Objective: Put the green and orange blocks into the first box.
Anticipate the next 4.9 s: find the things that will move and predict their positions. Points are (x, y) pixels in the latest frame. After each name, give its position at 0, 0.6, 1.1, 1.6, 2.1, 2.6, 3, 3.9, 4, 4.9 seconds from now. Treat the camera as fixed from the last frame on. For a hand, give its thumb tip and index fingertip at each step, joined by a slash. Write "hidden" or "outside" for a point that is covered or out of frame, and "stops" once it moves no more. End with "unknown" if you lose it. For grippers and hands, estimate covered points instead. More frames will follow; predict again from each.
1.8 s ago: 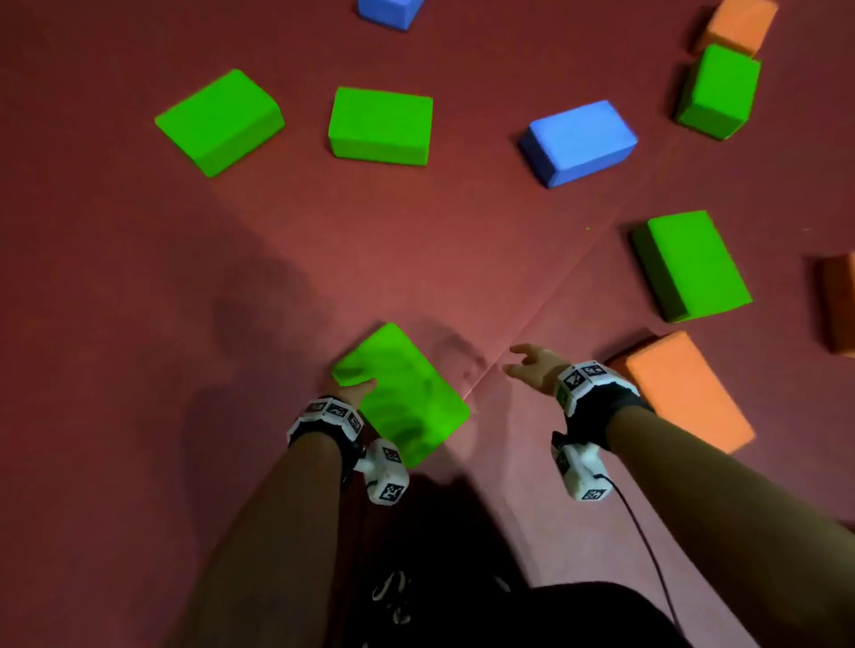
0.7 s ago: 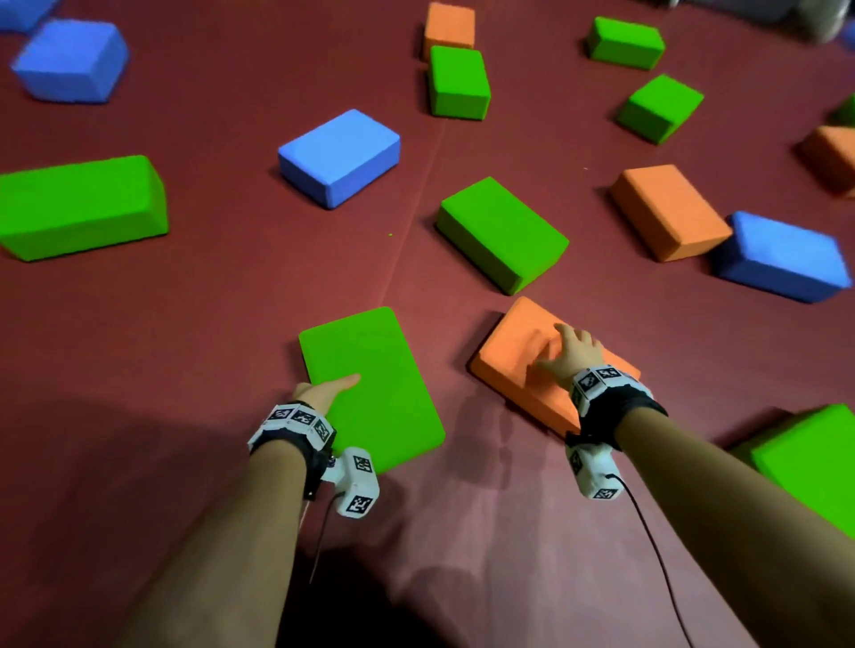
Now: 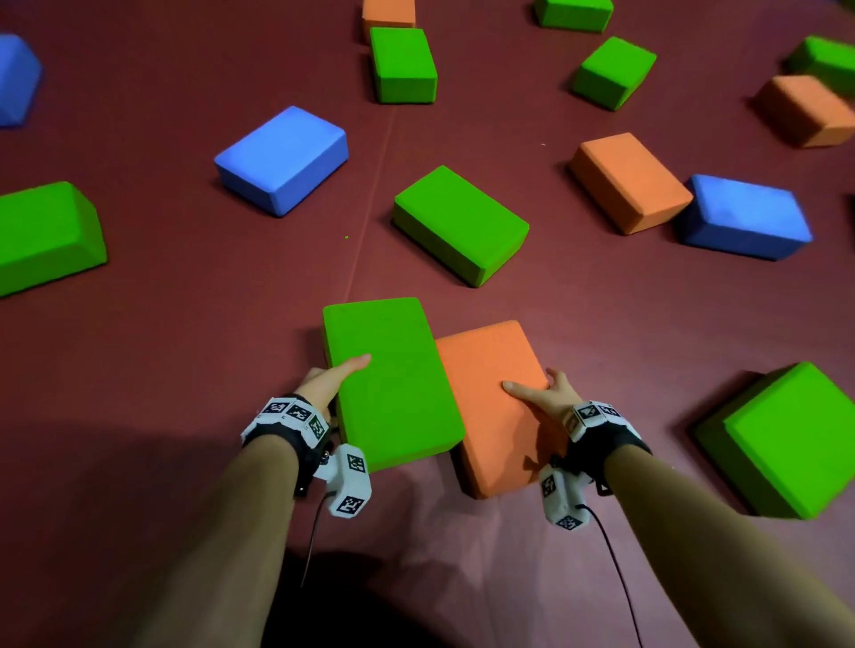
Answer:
green foam block: (391, 381) (204, 166) hidden outside outside outside outside outside outside outside
orange foam block: (498, 405) outside hidden hidden outside outside outside outside outside outside
left hand: (375, 351)/(335, 369) outside unknown
right hand: (506, 385)/(546, 378) outside unknown

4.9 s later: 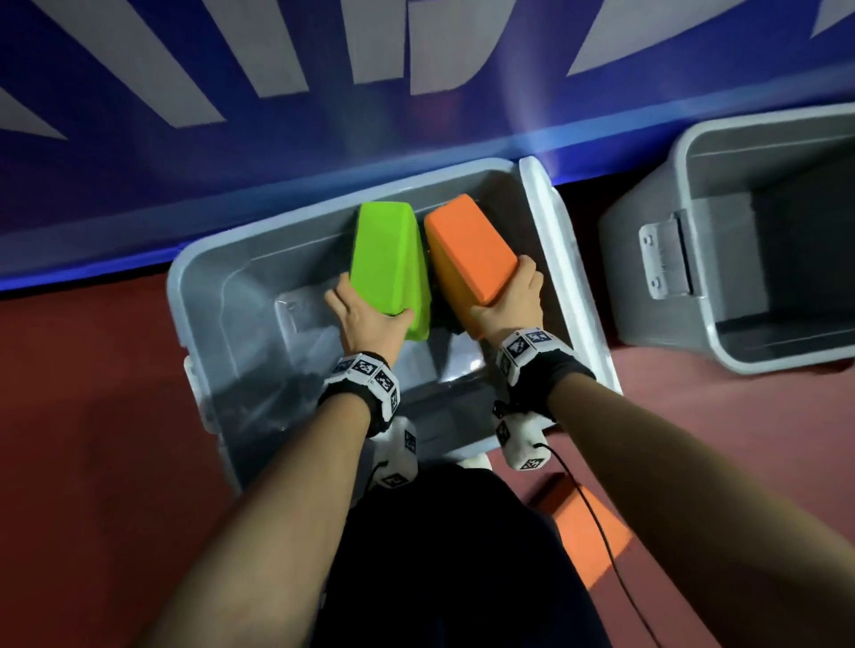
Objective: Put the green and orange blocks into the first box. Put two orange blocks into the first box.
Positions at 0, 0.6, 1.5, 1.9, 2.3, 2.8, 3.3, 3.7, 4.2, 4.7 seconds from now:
green foam block: (390, 265) (425, 278) (428, 258) (417, 258) stops
orange foam block: (588, 532) (588, 532) (588, 532) (588, 532) (588, 532) (588, 532) (588, 532) (562, 544) (570, 555) outside
left hand: (410, 314)/(353, 280) (440, 299)/(412, 289) (433, 280)/(408, 259) (431, 287)/(391, 274) (561, 410)/(526, 360) outside/(749, 645) outside/(626, 625) (549, 553)/(525, 509) (577, 604)/(529, 545) outside
right hand: (474, 309)/(514, 267) (463, 309)/(504, 274) (483, 307)/(520, 264) (502, 354)/(528, 295) (643, 467)/(657, 408) outside outside outside/(645, 634) outside outside

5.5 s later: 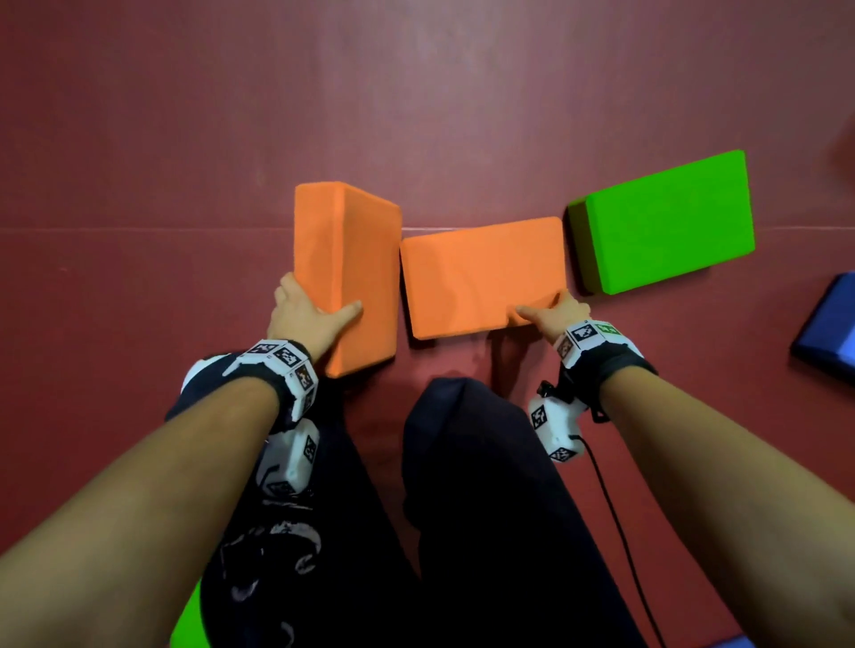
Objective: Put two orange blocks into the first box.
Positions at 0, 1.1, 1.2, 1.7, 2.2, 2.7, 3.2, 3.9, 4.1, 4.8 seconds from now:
orange foam block: (347, 277) (185, 238) (41, 212) outside outside outside outside outside outside outside
orange foam block: (484, 278) (397, 123) (290, 16) outside outside outside outside outside outside outside
left hand: (359, 301)/(296, 278) (152, 306)/outside outside outside outside outside outside outside outside outside
right hand: (513, 304)/(560, 299) (390, 82)/(529, 34) outside unknown

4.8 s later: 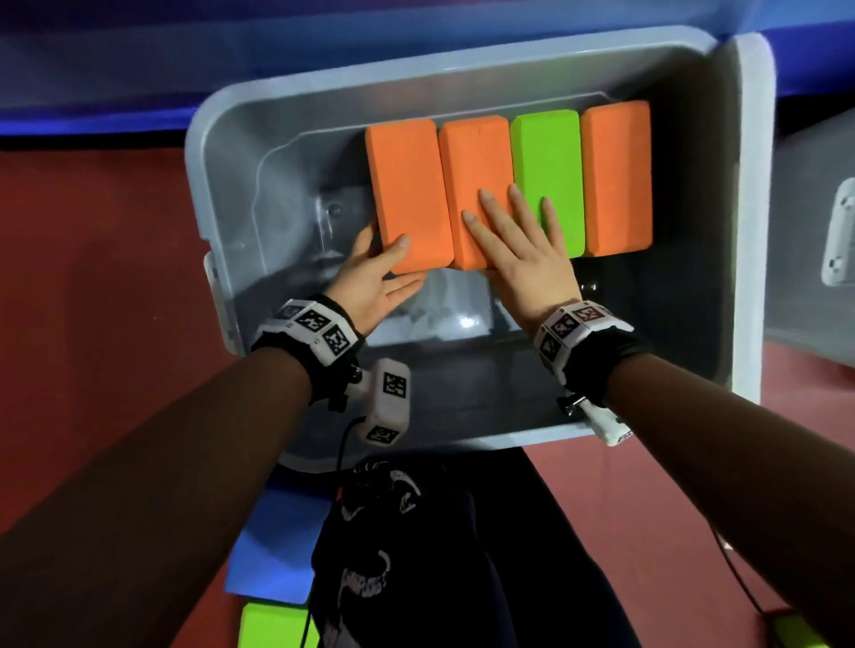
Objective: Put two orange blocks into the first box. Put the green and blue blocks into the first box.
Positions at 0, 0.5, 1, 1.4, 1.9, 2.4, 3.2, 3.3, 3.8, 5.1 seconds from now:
left hand: (411, 243)/(397, 222) (445, 236)/(405, 209) (438, 229)/(393, 218) (435, 351)/(413, 328) outside/(633, 564) outside outside outside outside outside
right hand: (497, 262)/(478, 205) (518, 252)/(501, 181) (544, 277)/(494, 197) (535, 442)/(532, 412) outside/(758, 637) outside outside outside outside outside

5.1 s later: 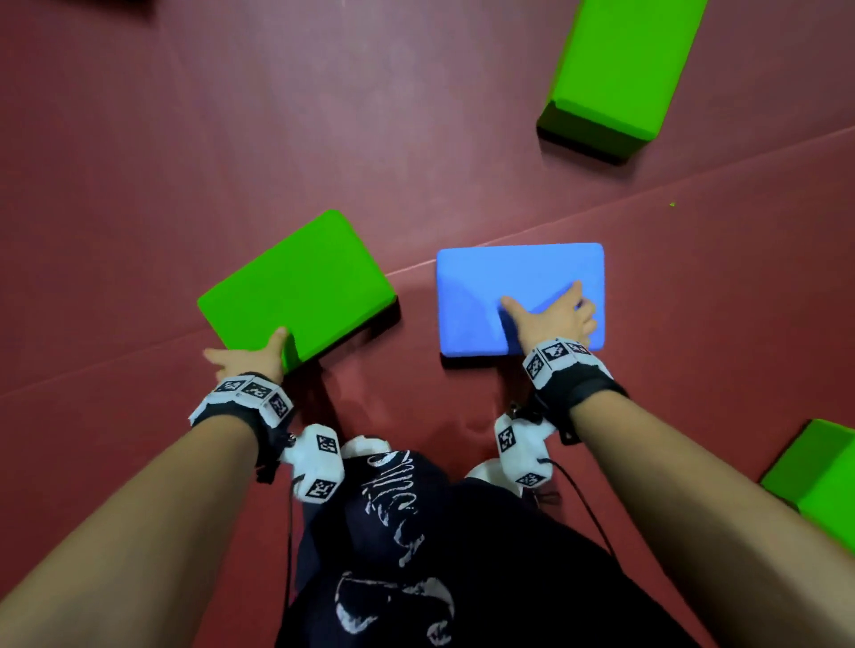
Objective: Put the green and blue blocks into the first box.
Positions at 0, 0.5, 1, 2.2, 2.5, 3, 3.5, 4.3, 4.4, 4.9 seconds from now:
green foam block: (298, 291) (322, 268) (288, 202) (249, 167) (236, 191) (208, 419) outside outside outside outside
blue foam block: (521, 299) (504, 280) (440, 215) (399, 181) (391, 187) (400, 362) outside outside outside outside
left hand: (280, 328)/(206, 355) (301, 321)/(265, 339) (298, 270)/(236, 294) (294, 220)/(296, 225) (285, 229)/(283, 241) (61, 431)/(74, 422) outside unknown
right hand: (504, 300)/(578, 281) (521, 283)/(591, 295) (475, 243)/(550, 219) (399, 209)/(439, 169) (396, 220)/(440, 165) (418, 348)/(455, 291) outside unknown

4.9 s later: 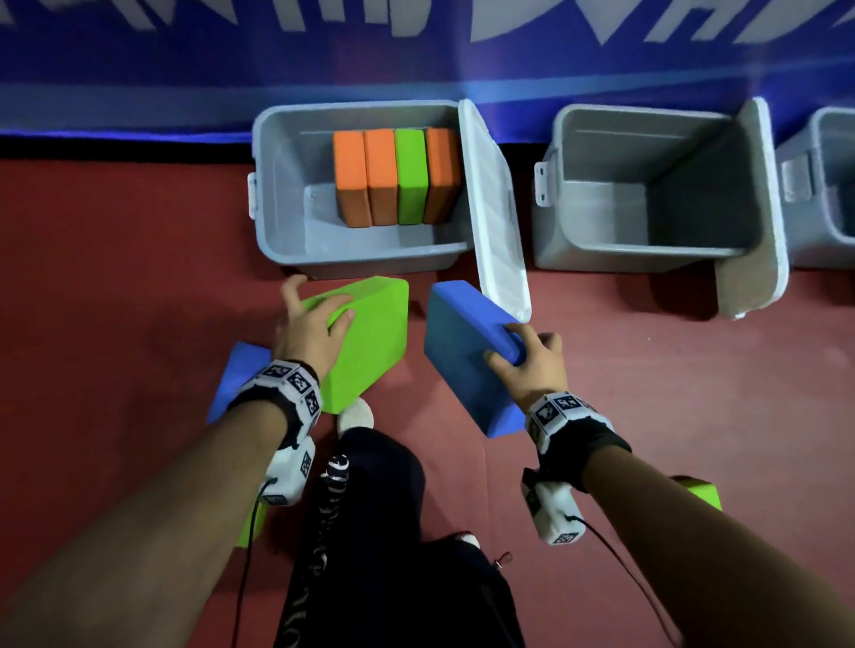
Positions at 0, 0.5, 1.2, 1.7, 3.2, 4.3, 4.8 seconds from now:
green foam block: (358, 337) (266, 186) (300, 150) (319, 178) (322, 168) stops
blue foam block: (474, 354) (394, 223) (378, 193) (364, 209) (327, 227) (327, 228) (317, 205)
left hand: (350, 316)/(349, 302) (258, 170)/(219, 159) (302, 126)/(274, 125) (317, 160)/(303, 159) (324, 168)/(323, 203) (331, 190)/(326, 210) (304, 222)/(301, 231)
right hand: (489, 358)/(503, 331) (403, 219)/(422, 204) (381, 178)/(394, 172) (364, 191)/(379, 189) (327, 216)/(345, 231) (327, 215)/(343, 220) (341, 228)/(361, 228)

